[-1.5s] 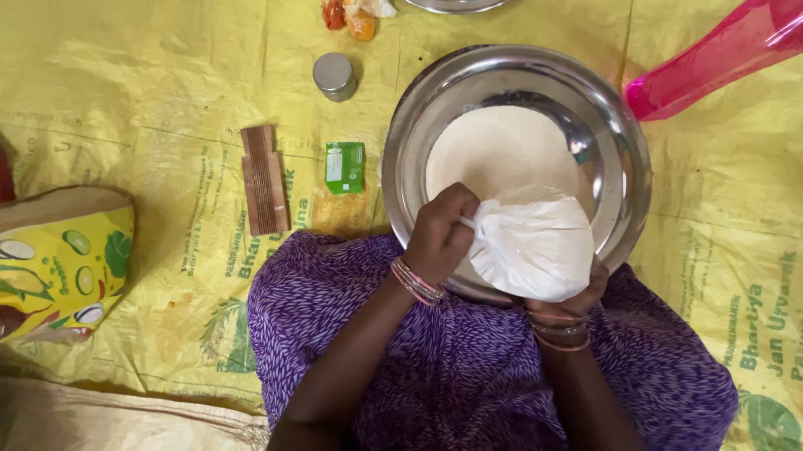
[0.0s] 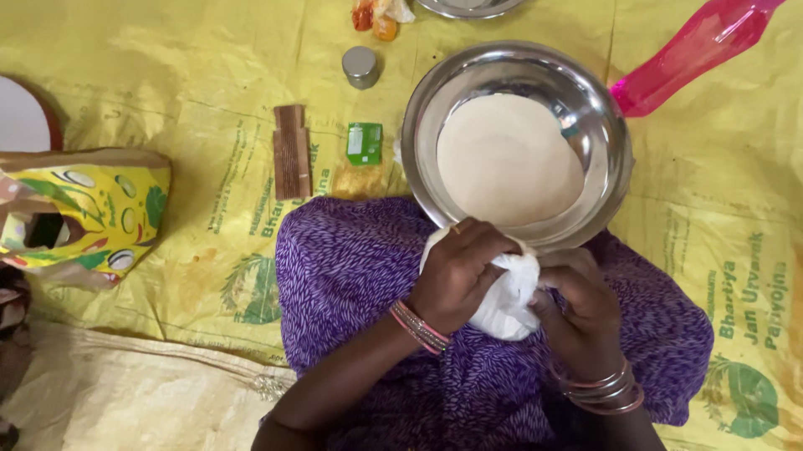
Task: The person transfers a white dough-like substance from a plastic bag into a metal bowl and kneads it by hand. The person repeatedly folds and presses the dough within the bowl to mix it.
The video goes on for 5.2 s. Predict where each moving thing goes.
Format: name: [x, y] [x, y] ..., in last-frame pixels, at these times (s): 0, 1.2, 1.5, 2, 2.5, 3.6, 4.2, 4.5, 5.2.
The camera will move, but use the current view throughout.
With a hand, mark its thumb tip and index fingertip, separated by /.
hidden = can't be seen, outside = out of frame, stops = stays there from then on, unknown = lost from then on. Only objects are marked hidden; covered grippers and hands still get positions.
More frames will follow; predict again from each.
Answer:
white translucent plastic bag: [499, 291] [483, 303] [480, 300] [465, 307] [474, 302] [484, 335] [486, 328] [488, 326] [488, 321]
left hand: [504, 269]/[511, 253] [450, 280]/[445, 266] [440, 285]/[435, 272] [440, 315]/[430, 305] [491, 343]/[484, 347] [447, 436]/[472, 448] [451, 437]/[468, 430] [447, 438]/[459, 434] [456, 413]/[453, 398]
right hand: [526, 295]/[533, 280] [554, 316]/[571, 306] [575, 320]/[585, 302] [490, 326]/[496, 305] [527, 361]/[531, 348] [467, 362]/[458, 340] [472, 362]/[463, 340] [478, 361]/[468, 342] [524, 335]/[496, 318]

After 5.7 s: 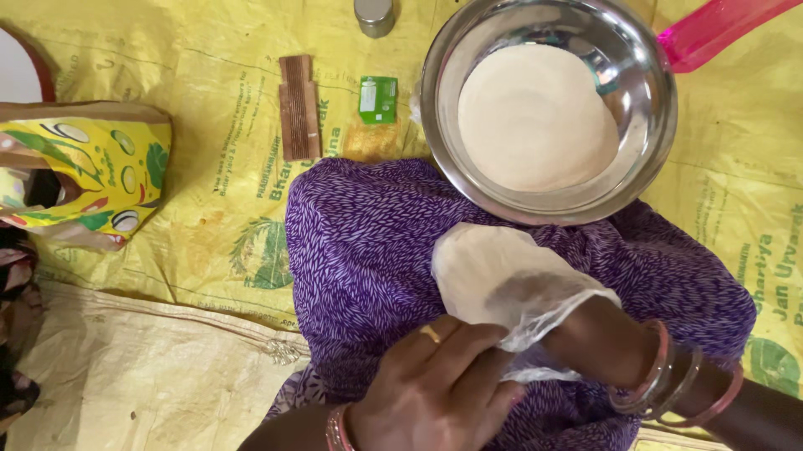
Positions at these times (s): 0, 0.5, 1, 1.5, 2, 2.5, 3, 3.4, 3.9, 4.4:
left hand: [512, 389]/[496, 365] [490, 381]/[523, 337] [480, 379]/[522, 314] [484, 380]/[532, 315] [477, 380]/[525, 310] [480, 378]/[528, 306] [477, 378]/[532, 309] [479, 381]/[534, 313] [474, 374]/[529, 308] [473, 381]/[526, 312]
right hand: [510, 341]/[500, 313] [526, 328]/[513, 304] [577, 342]/[536, 322] [536, 346]/[514, 332] [567, 315]/[542, 322] [582, 312]/[553, 307] [582, 328]/[547, 311] [561, 360]/[529, 327] [522, 332]/[512, 318] [585, 330]/[566, 314]

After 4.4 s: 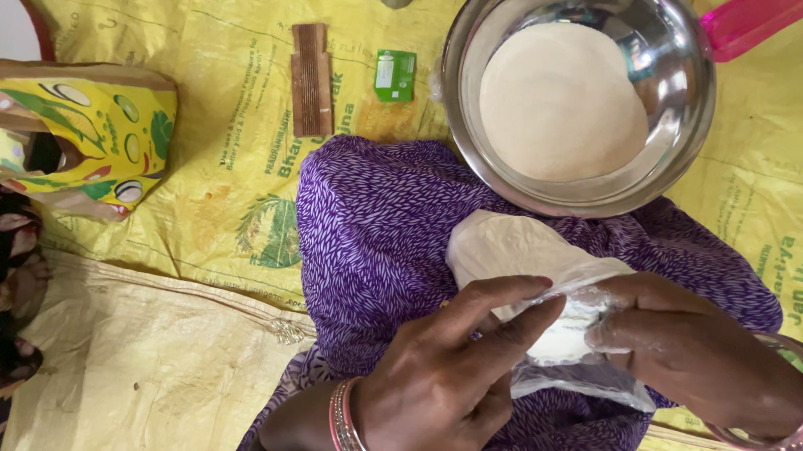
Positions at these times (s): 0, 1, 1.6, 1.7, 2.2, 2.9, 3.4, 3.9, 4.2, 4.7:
white translucent plastic bag: [533, 269] [533, 267] [533, 281] [533, 279] [527, 275] [512, 282] [564, 294] [528, 312] [533, 307] [529, 303]
left hand: [490, 372]/[553, 303] [483, 373]/[548, 305] [502, 381]/[556, 330] [498, 390]/[558, 332] [496, 386]/[562, 329] [522, 394]/[590, 335] [545, 313]/[580, 221] [508, 423]/[538, 413] [506, 412]/[543, 405] [504, 416]/[539, 401]
right hand: [600, 327]/[580, 310] [533, 327]/[513, 316] [503, 311]/[494, 296] [509, 319]/[500, 300] [497, 312]/[484, 283] [534, 312]/[518, 301] [573, 324]/[541, 280] [628, 118]/[631, 88] [578, 104]/[580, 89] [645, 57]/[651, 49]

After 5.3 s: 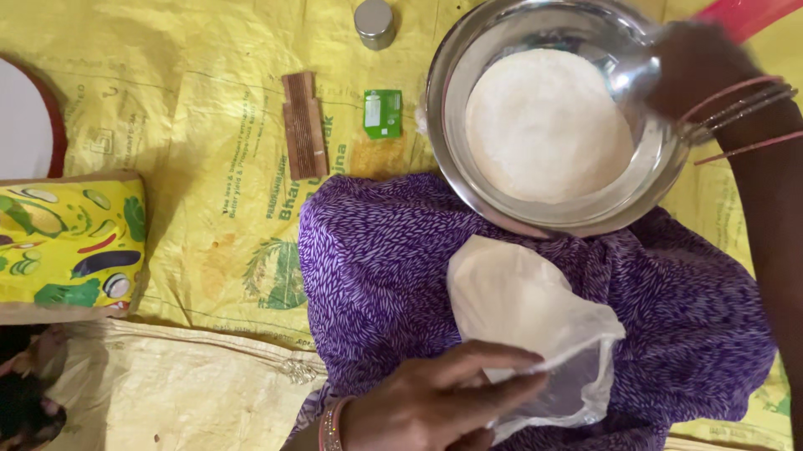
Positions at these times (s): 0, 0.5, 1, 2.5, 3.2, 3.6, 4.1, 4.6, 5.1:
white translucent plastic bag: [533, 323] [530, 314] [524, 303] [528, 336] [528, 336] [529, 335] [522, 329] [520, 330] [541, 335]
left hand: [500, 412]/[541, 382] [503, 417]/[525, 379] [516, 437]/[550, 370] [508, 401]/[535, 367] [523, 363]/[538, 282] [501, 269]/[518, 239] [507, 270]/[517, 249] [472, 321]/[529, 262] [497, 323]/[529, 243]
right hand: [623, 74]/[627, 69] [522, 348]/[519, 340] [510, 386]/[502, 382] [664, 65]/[663, 55] [620, 123]/[638, 86] [543, 153]/[551, 131] [533, 151]/[521, 131] [506, 149]/[492, 120] [624, 150]/[633, 131]

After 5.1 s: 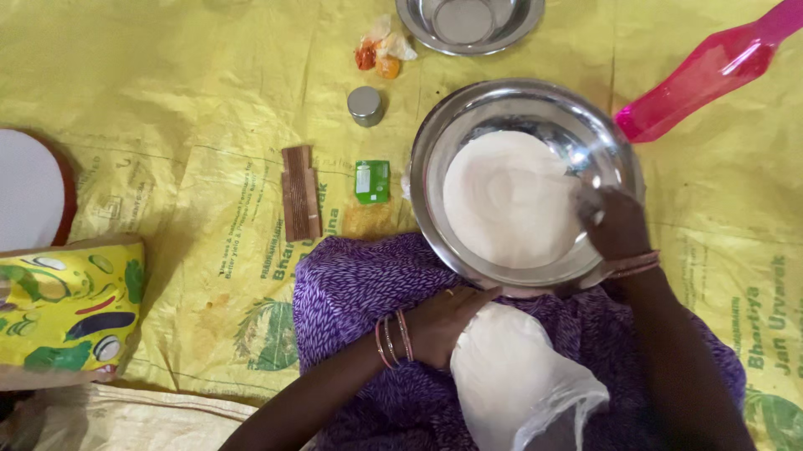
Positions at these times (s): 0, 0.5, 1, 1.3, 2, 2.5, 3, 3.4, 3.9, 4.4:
white translucent plastic bag: [517, 378] [503, 397] [527, 259] [537, 219] [520, 231] [521, 222] [532, 218] [533, 226] [532, 223] [548, 207]
left hand: [475, 367]/[500, 291] [477, 354]/[471, 329] [478, 296]/[484, 268] [514, 261]/[512, 241] [508, 248]/[507, 240] [494, 221]/[504, 227] [487, 199]/[506, 216] [528, 216]/[532, 202] [533, 193]/[527, 193] [543, 159]/[547, 159]
right hand: [580, 212]/[586, 196] [534, 404]/[524, 332] [563, 314]/[546, 273] [569, 292]/[560, 210] [576, 257]/[573, 217] [548, 243]/[547, 227] [577, 214]/[580, 206] [560, 218]/[565, 214] [573, 225]/[584, 204] [606, 177]/[613, 173]

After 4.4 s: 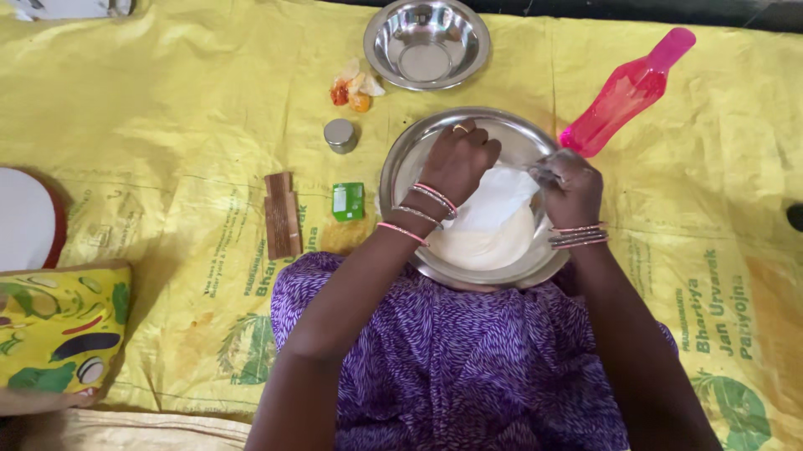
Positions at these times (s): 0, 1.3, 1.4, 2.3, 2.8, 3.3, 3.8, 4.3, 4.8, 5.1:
white translucent plastic bag: [492, 203] [501, 163] [506, 156] [527, 175] [517, 170] [565, 112] [563, 84] [599, 70] [615, 120] [598, 127]
left hand: [480, 159]/[483, 159] [501, 66]/[510, 37] [473, 86]/[489, 53] [533, 161]/[516, 87] [487, 141]/[468, 84] [461, 134]/[462, 108] [450, 145]/[449, 121] [445, 130]/[447, 132] [478, 160]/[474, 169] [473, 165]/[462, 171]
right hand: [534, 173]/[539, 169] [557, 100]/[567, 102] [559, 94]/[565, 95] [541, 98]/[557, 93] [559, 100]/[574, 103] [630, 64]/[631, 45] [641, 50]/[650, 31] [711, 34]/[739, 15] [735, 89]/[753, 89] [701, 98]/[726, 71]

